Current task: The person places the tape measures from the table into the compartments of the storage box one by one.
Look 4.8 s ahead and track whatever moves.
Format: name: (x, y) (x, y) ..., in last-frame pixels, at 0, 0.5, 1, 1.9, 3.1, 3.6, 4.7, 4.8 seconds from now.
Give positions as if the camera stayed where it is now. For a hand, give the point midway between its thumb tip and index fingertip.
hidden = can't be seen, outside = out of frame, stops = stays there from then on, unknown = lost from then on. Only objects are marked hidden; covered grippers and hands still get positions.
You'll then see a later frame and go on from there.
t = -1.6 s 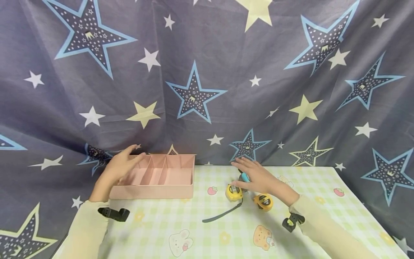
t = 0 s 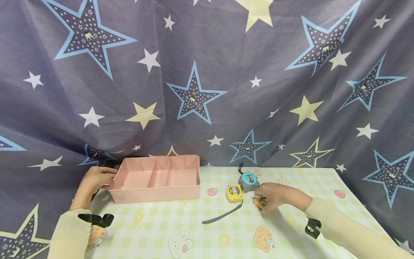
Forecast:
pink storage box with compartments: (157, 178) (170, 178) (181, 178) (188, 179) (192, 182) stops
left hand: (111, 176) (126, 173) (139, 171) (147, 171) (149, 174) (150, 172) stops

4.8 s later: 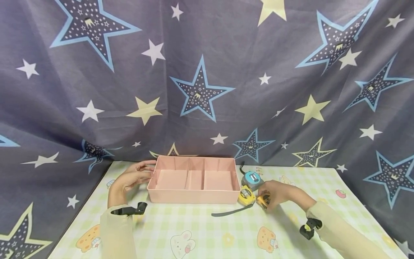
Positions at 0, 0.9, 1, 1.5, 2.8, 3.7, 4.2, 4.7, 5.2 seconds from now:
orange-yellow tape measure: (263, 201) (263, 182) (262, 181) (256, 172) (235, 163) (224, 162) (219, 164) (218, 167) (218, 173)
right hand: (258, 204) (254, 185) (254, 184) (247, 175) (228, 166) (219, 165) (216, 166) (213, 168) (214, 175)

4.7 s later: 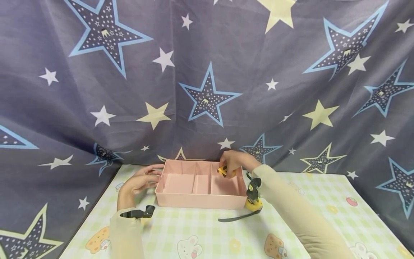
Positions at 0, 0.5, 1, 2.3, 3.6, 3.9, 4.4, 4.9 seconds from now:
orange-yellow tape measure: (224, 171) (225, 177) (224, 180) hidden (225, 184) stops
right hand: (220, 173) (221, 179) (219, 182) unknown

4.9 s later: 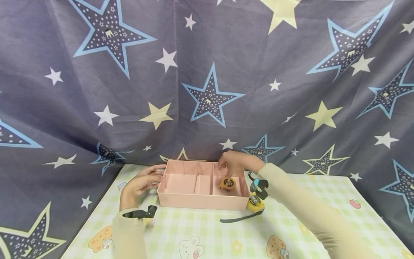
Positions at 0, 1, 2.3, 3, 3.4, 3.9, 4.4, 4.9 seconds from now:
right hand: (218, 175) (235, 169) (247, 193) (246, 200) (247, 201) (248, 204) stops

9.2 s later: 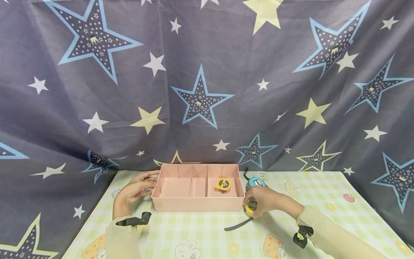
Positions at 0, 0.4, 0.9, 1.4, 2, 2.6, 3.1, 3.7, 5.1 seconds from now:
yellow tape measure with black strap: (251, 206) (252, 207) (255, 206) (256, 202) (256, 193) (255, 184) (249, 172) (239, 162) (210, 137)
right hand: (244, 210) (246, 210) (247, 208) (249, 203) (248, 194) (247, 183) (242, 172) (233, 162) (203, 137)

